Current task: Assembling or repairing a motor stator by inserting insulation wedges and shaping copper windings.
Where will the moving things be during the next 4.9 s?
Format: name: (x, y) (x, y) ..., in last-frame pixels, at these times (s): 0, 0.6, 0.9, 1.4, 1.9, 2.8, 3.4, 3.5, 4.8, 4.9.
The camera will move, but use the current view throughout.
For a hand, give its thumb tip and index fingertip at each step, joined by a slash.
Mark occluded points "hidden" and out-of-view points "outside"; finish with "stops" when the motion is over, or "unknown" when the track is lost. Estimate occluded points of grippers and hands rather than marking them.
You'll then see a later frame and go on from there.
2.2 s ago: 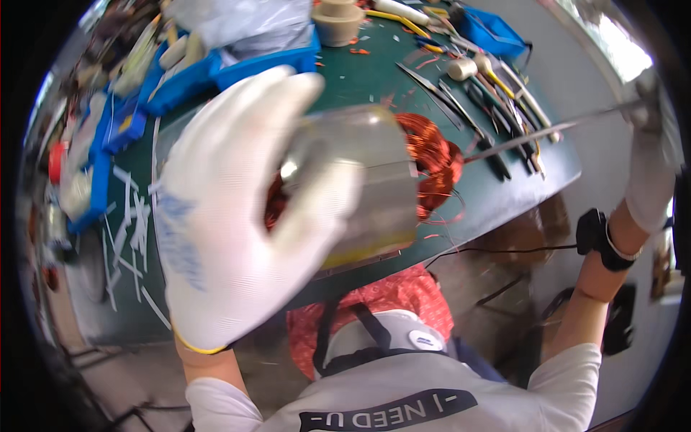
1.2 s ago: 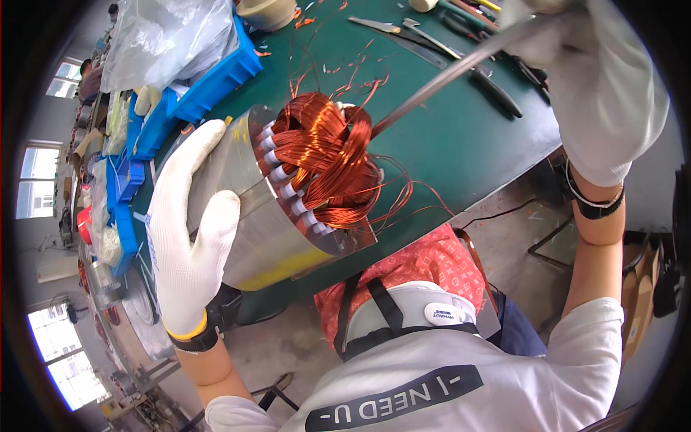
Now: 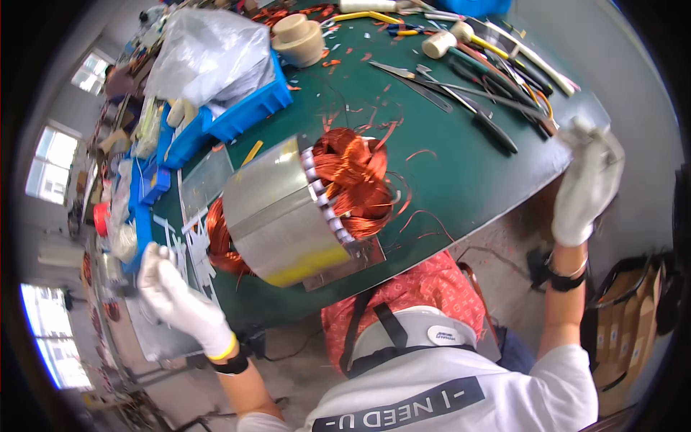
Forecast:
long metal rod tool: (491, 97) (452, 102) (461, 112) stops
bundle of yellow insulation wedges: (385, 18) (385, 18) (385, 18) (389, 18) (264, 71) (209, 181) (209, 181) (209, 181) (218, 181) (217, 182)
orange-handled scissors: (529, 92) (529, 92) (529, 92) (529, 92) (529, 92) (529, 92) (528, 78) (524, 72) (218, 164) (218, 166)
left hand: (157, 264)/(155, 249) (229, 397)/(253, 382) (244, 347)/(254, 348) (284, 285)/(261, 271) (291, 277)/(272, 265) (279, 288)/(271, 308) (278, 295)/(280, 321) (276, 295)/(278, 322) (209, 190)/(210, 183) (209, 191)/(209, 185)
right hand: (595, 142)/(596, 127) (496, 153)/(483, 143) (483, 80)/(477, 74) (411, 16)/(417, 14) (294, 64)/(296, 61) (564, 92)/(566, 105) (531, 91)/(540, 87) (534, 89)/(541, 82) (233, 167)/(260, 144) (232, 166)/(259, 147)

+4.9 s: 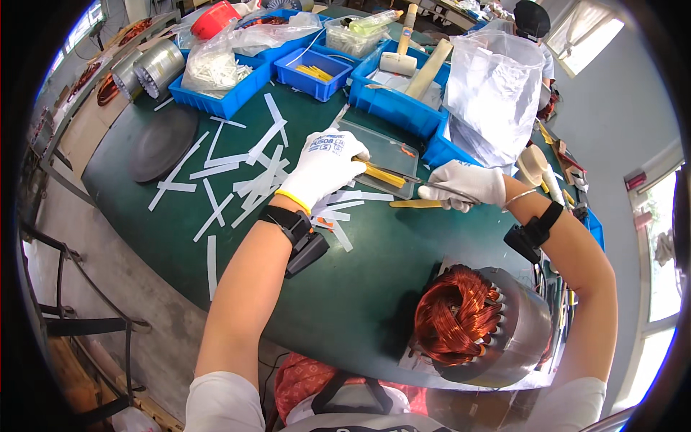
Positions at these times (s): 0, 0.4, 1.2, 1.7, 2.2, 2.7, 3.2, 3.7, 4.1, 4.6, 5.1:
motor stator with copper windings: (488, 326) (488, 326) (488, 326) (488, 326) (488, 326) (488, 326) (492, 326) (469, 316) (476, 317) (481, 312) (478, 312)
bundle of yellow insulation wedges: (381, 175) (382, 173) (369, 163) (375, 160) (372, 151) (381, 161) stops
orange-handled scissors: (419, 181) (417, 180) (571, 242) (624, 332) (563, 345) (567, 333) (565, 351) stops
left hand: (362, 167)/(363, 161) (363, 166)/(362, 159) (359, 160)/(354, 151) (367, 149)/(369, 136) (359, 157)/(352, 123) (387, 218)/(406, 147) (414, 361)/(459, 287) (416, 365)/(384, 307) (417, 365)/(391, 326) (440, 323)/(458, 275) (438, 301)/(453, 264)
right hand: (419, 193)/(439, 202) (413, 187)/(427, 200) (564, 227)/(558, 241) (621, 323)/(618, 311) (558, 357)/(566, 352) (560, 347)/(573, 335) (495, 378)/(549, 320) (472, 364)/(516, 353) (476, 363)/(513, 354) (512, 341)/(494, 323) (502, 342)/(487, 317)

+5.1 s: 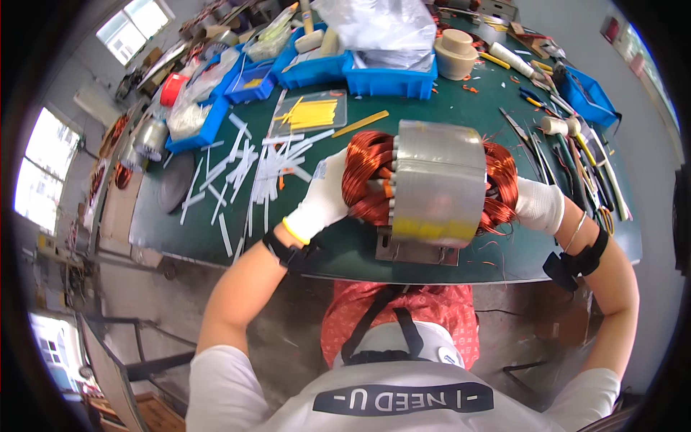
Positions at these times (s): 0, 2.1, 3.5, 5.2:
motor stator with copper windings: (434, 184) (410, 196) (442, 185) (412, 193)
white mallet with green handle: (560, 143) (560, 143) (566, 68) (534, 212)
left hand: (383, 186)/(381, 151) (313, 178)/(329, 170) (379, 229)/(388, 169) (326, 193)/(346, 169)
right hand: (482, 206)/(458, 189) (492, 208)/(494, 185) (569, 93)/(568, 93) (545, 245)/(533, 237)

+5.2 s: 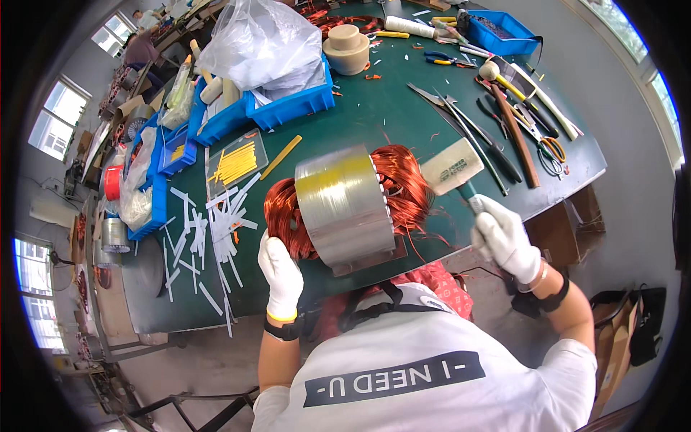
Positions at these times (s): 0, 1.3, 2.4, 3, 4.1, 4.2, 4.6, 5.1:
motor stator with copper windings: (345, 205) (359, 176) (345, 209) (369, 212) (364, 209) (365, 206) (359, 206) (358, 201)
white mallet with green handle: (464, 186) (266, 285) (492, 128) stops
left hand: (268, 241)/(279, 209) (353, 239)/(326, 220) (265, 240)/(270, 222) (324, 239)/(313, 195) (303, 210)/(295, 176) (296, 205)/(294, 179) (313, 219)/(287, 180) (314, 209)/(286, 170)
right hand: (485, 213)/(472, 207) (322, 241)/(291, 231) (480, 165)/(476, 145) (400, 217)/(376, 204) (396, 190)/(390, 146) (399, 196)/(388, 153) (394, 158)/(377, 158) (391, 185)/(387, 135)

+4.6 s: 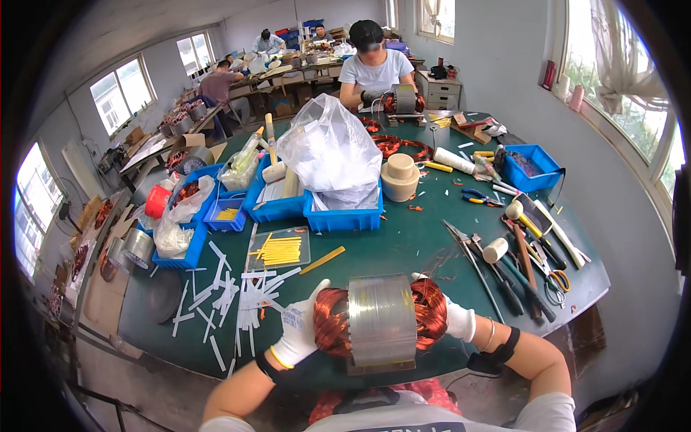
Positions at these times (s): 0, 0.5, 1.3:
right hand: (421, 285)/(407, 282) (414, 307)/(419, 265) (409, 317)/(411, 285)

